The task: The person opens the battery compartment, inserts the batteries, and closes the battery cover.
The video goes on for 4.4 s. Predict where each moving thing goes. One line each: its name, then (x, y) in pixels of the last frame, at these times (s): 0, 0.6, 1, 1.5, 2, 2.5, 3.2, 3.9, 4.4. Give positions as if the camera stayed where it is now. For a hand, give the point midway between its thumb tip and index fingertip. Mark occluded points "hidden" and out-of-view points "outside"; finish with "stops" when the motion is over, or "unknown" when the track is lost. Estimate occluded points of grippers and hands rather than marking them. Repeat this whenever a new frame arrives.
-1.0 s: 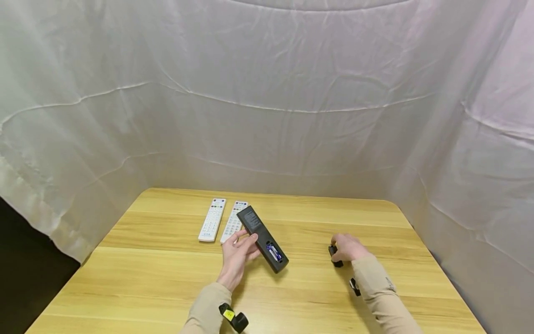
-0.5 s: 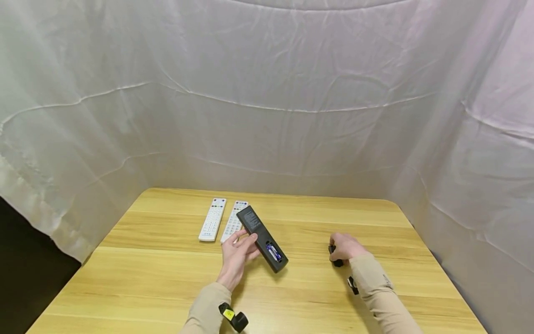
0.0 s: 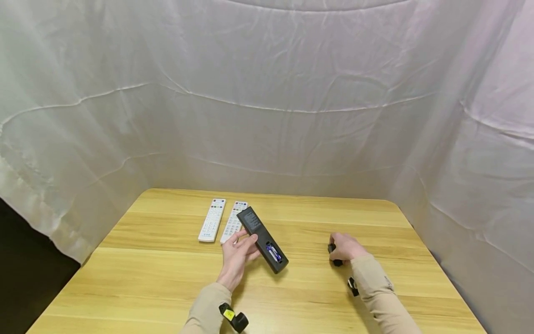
black battery cover: (335, 254) (331, 246) (321, 244) (309, 245) (297, 246) (285, 247) (281, 253) (280, 257) (279, 259)
right hand: (333, 252) (330, 244) (320, 242) (307, 243) (295, 245) (285, 246) (278, 251) stops

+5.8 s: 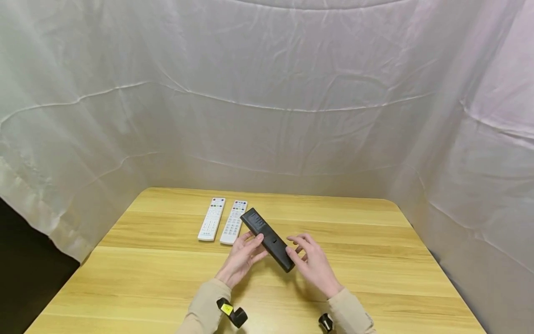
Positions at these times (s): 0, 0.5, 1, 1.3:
black remote control: (268, 239) (268, 239) (261, 233) (258, 228)
left hand: (263, 234) (262, 231) (259, 224) (258, 220)
right hand: (288, 244) (292, 244) (296, 244) (299, 243)

